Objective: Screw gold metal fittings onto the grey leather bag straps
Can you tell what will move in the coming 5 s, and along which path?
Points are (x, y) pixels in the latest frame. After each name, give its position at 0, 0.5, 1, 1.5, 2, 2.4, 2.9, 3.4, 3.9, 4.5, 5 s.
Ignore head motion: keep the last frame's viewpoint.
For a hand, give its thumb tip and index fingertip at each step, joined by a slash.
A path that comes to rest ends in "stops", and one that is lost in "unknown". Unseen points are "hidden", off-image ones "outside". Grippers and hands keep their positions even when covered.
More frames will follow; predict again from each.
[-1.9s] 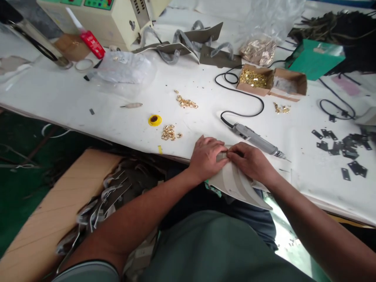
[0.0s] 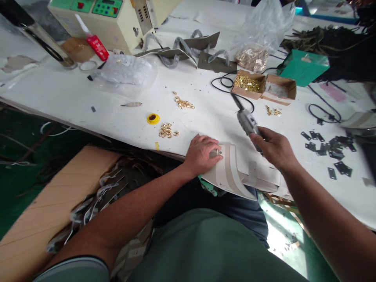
grey leather bag panel: (228, 171) (229, 175) (227, 177) (227, 177) (225, 180) (222, 171) (231, 196) (208, 183) (187, 198) (173, 204) (188, 190)
grey electric screwdriver: (250, 128) (270, 118) (257, 124) (252, 124) (242, 131) (239, 129) (243, 138) (252, 143) stops
gold metal ring fitting: hidden hidden hidden hidden hidden hidden hidden hidden hidden (173, 132) (189, 154)
left hand: (221, 157)/(221, 151) (222, 157)/(221, 150) (222, 157)/(221, 150) (222, 157)/(220, 151) (221, 157)/(220, 149) (217, 159)/(218, 148) (220, 170)/(216, 155) (179, 182)/(176, 174) (174, 195)/(156, 172) (171, 187)/(170, 188) (179, 199)/(182, 199)
right hand: (251, 135)/(248, 134) (240, 123)/(241, 134) (225, 130)/(235, 143) (220, 132)/(224, 136) (215, 138)/(223, 143) (219, 133)/(225, 139) (246, 143)/(248, 136) (225, 208)/(222, 180) (202, 191)/(183, 183) (174, 135)/(173, 134) (186, 158)/(189, 156)

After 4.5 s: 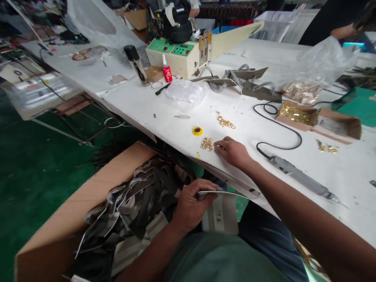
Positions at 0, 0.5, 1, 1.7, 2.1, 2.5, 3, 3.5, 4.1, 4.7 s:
grey leather bag panel: (219, 210) (236, 201) (266, 230) (273, 233) (267, 211) (249, 206) (243, 204) (242, 199) (247, 195) (249, 193)
gold metal ring fitting: (215, 144) (237, 167) (267, 213) (273, 219) hidden hidden hidden hidden hidden hidden
left hand: (217, 193)/(216, 193) (226, 207)/(232, 207) (253, 222)/(264, 225) (259, 225)/(272, 227) (258, 206)/(260, 205) (261, 177)/(259, 172) (255, 175)/(262, 163) (255, 174)/(259, 172) stops
right hand: (217, 147)/(214, 146) (236, 170)/(235, 170) (274, 219)/(265, 218) (286, 234)/(269, 220) (278, 215)/(267, 212) (267, 178)/(268, 184) (263, 175)/(265, 181) (258, 172)/(260, 170) (336, 149)/(331, 144) (337, 170)/(343, 158)

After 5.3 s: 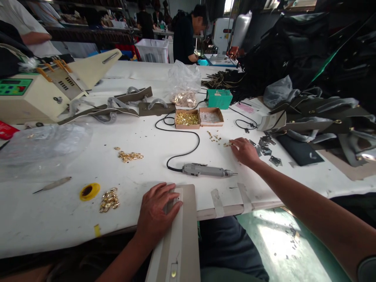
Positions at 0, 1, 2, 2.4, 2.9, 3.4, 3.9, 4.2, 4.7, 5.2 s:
right hand: (233, 146)/(229, 142) (225, 144)/(223, 146) (233, 145)/(230, 145) (234, 144)/(232, 144) (245, 149)/(242, 147) (250, 170)/(249, 165) (251, 169)/(250, 168) (252, 163)/(252, 165) (232, 144)/(233, 147) (232, 144)/(234, 146)

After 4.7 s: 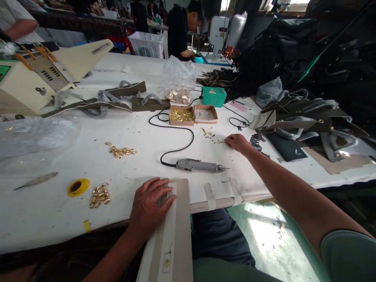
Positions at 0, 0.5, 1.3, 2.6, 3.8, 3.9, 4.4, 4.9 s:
right hand: (225, 141)/(225, 144) (225, 141)/(226, 143) (237, 160)/(236, 160) (223, 140)/(223, 139) (240, 159)/(237, 160) (240, 160)/(238, 160) (240, 161)/(239, 160) (229, 141)/(227, 142)

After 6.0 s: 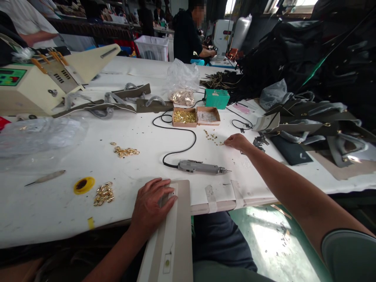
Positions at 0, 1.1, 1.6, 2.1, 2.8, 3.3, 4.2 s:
right hand: (225, 144)/(227, 145) (243, 167)/(240, 166) (233, 148)/(232, 151) (224, 144)/(225, 146) (224, 142)/(225, 144) (235, 152)/(234, 153) (239, 167)/(239, 167)

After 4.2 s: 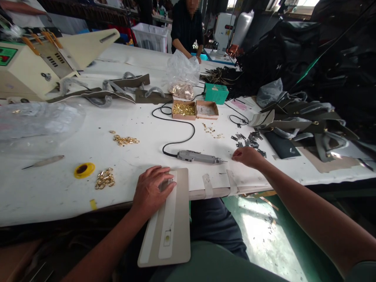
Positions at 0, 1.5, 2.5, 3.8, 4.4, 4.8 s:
right hand: (234, 159)/(234, 159) (219, 137)/(219, 138) (219, 137)/(219, 140) (230, 142)/(230, 144) (219, 135)/(219, 136) (218, 135)/(220, 136)

